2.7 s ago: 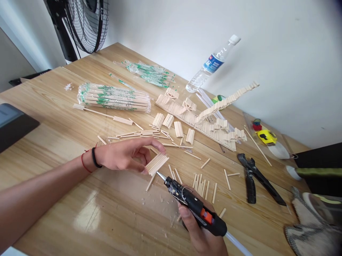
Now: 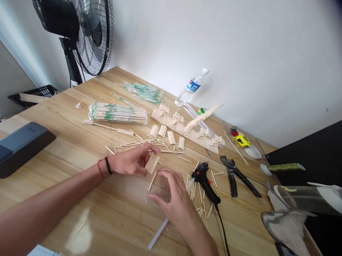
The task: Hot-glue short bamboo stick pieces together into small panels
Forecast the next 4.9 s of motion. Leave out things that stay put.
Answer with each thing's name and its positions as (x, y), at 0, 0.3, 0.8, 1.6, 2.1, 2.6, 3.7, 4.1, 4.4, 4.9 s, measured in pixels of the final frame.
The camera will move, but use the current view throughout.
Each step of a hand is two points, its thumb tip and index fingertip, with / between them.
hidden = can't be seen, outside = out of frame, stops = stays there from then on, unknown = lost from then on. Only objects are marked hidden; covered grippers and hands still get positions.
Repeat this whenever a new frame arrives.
small bamboo stick panel: (152, 163) (153, 163) (155, 165) (157, 170) (158, 171) (156, 172) stops
short bamboo stick: (153, 181) (152, 180) (162, 174) (162, 171) (163, 171) (160, 173) (159, 174) (160, 174) (159, 174) hidden
left hand: (149, 175)/(160, 155) (149, 174)/(161, 154) (150, 176)/(162, 157) (148, 179)/(168, 164) (149, 180)/(167, 164) (150, 183)/(166, 165) (152, 182)/(167, 170) (152, 181)/(167, 170) (150, 183)/(167, 169) (146, 179)/(164, 167)
right hand: (155, 191)/(158, 174) (152, 189)/(156, 171) (159, 182)/(166, 164) (157, 181)/(167, 164) (158, 182)/(167, 163) (155, 183)/(164, 164) (154, 183)/(162, 166) (155, 182)/(162, 167) (154, 182)/(162, 166) (215, 179)/(216, 175)

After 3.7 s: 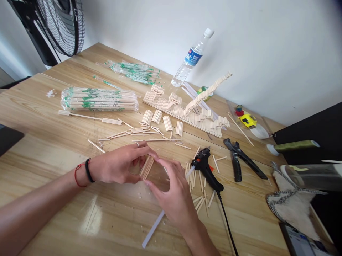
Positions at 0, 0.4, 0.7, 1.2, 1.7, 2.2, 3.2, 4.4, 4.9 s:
black and orange hot glue gun: (204, 164) (204, 164) (204, 164) (204, 164) (208, 154) (254, 157) (218, 159) (194, 173) (204, 170)
small bamboo stick panel: (146, 168) (147, 168) (147, 168) (147, 166) (146, 166) (148, 159) (151, 153) (148, 167) (155, 185)
left hand: (143, 177)/(160, 162) (144, 176)/(161, 162) (142, 178)/(160, 161) (138, 174)/(157, 159) (138, 176)/(155, 159) (142, 170)/(154, 151) (150, 157)/(150, 141) (142, 176)/(156, 156) (146, 196)/(163, 173)
right hand: (148, 177)/(154, 159) (149, 176)/(154, 159) (147, 176)/(155, 158) (216, 166)/(218, 161) (208, 163)/(219, 157) (249, 163)/(257, 163) (216, 176)/(221, 158) (191, 173)/(194, 168) (206, 166)/(200, 163)

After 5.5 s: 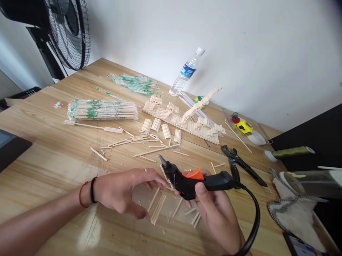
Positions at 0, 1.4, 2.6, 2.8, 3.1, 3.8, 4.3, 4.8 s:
black and orange hot glue gun: (190, 185) (180, 194) (172, 193) (174, 190) (173, 189) (177, 182) (174, 184) (177, 182)
small bamboo stick panel: (157, 206) (145, 177) stops
left hand: (148, 223)/(176, 193) (137, 185)/(154, 170) (137, 189)/(157, 168) (138, 189)/(157, 167) (138, 189)/(157, 167) (136, 186)/(155, 163) stops
right hand: (194, 181)/(187, 175) (180, 194)/(181, 191) (170, 193)/(177, 196) (172, 190)/(179, 194) (171, 189)/(178, 193) (174, 180)/(179, 185) (172, 182)/(178, 189) (173, 181)/(179, 188)

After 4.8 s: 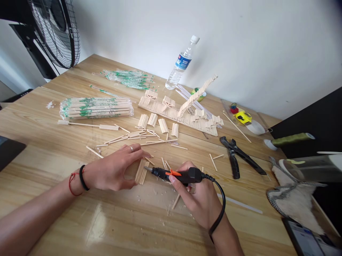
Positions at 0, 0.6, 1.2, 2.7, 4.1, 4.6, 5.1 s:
black and orange hot glue gun: (174, 176) (172, 181) (173, 175) (187, 159) (193, 160) stops
small bamboo stick panel: (142, 171) (142, 171) (142, 172) (150, 167) (159, 178) (159, 186) (159, 188)
left hand: (135, 182)/(151, 159) (134, 180)/(151, 159) (134, 180)/(150, 158) (150, 174)/(151, 156) (151, 189)/(161, 162) (151, 197)/(164, 168) (148, 197)/(162, 168)
right hand: (171, 175)/(177, 181) (169, 178)/(176, 185) (170, 173)/(174, 179) (187, 161)/(186, 150) (159, 203)/(159, 161) (156, 212)/(159, 171) (156, 214)/(157, 173)

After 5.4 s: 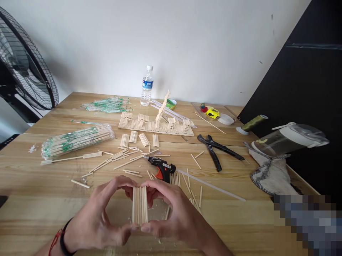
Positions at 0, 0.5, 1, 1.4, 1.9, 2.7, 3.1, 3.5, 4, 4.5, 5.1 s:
small bamboo stick panel: (140, 206) (140, 197) (137, 194) (138, 195) (139, 198) (136, 197) (138, 197) (136, 194) (133, 185) (137, 194) (138, 200)
left hand: (134, 220)/(138, 187) (138, 214)/(138, 180) (132, 203)/(137, 181) (131, 203)/(137, 181) (132, 206)/(135, 184) (132, 206)/(132, 181) (131, 204)/(134, 183) (131, 203)/(133, 178) (132, 196)/(128, 174) (134, 209)/(134, 177) (134, 215)/(141, 185)
right hand: (138, 236)/(137, 189) (139, 225)/(138, 174) (141, 205)/(145, 217) (139, 209)/(149, 217) (138, 212)/(140, 215) (138, 208)/(153, 222) (137, 211)/(155, 222) (138, 205)/(151, 225) (144, 196)/(137, 185) (138, 213)/(136, 178) (140, 224)/(138, 187)

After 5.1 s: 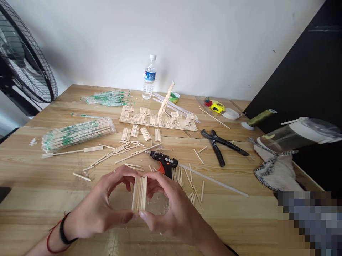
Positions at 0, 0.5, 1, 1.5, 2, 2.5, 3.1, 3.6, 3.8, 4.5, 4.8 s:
small bamboo stick panel: (140, 194) (143, 186) (143, 189) (148, 186) (154, 174) (167, 137) stops
left hand: (136, 209)/(143, 179) (139, 204)/(143, 170) (141, 208)/(144, 175) (140, 197)/(144, 176) (122, 168)/(127, 172) (115, 164)/(115, 173) (110, 161)/(111, 167) (121, 154)/(122, 148) unknown
right hand: (142, 217)/(140, 181) (141, 208)/(143, 174) (143, 210)/(143, 176) (146, 201)/(147, 168) (155, 183)/(158, 154) (168, 141)/(166, 132) (220, 193)/(206, 193) outside outside/(242, 245) (162, 173)/(163, 155) (171, 172)/(178, 164)

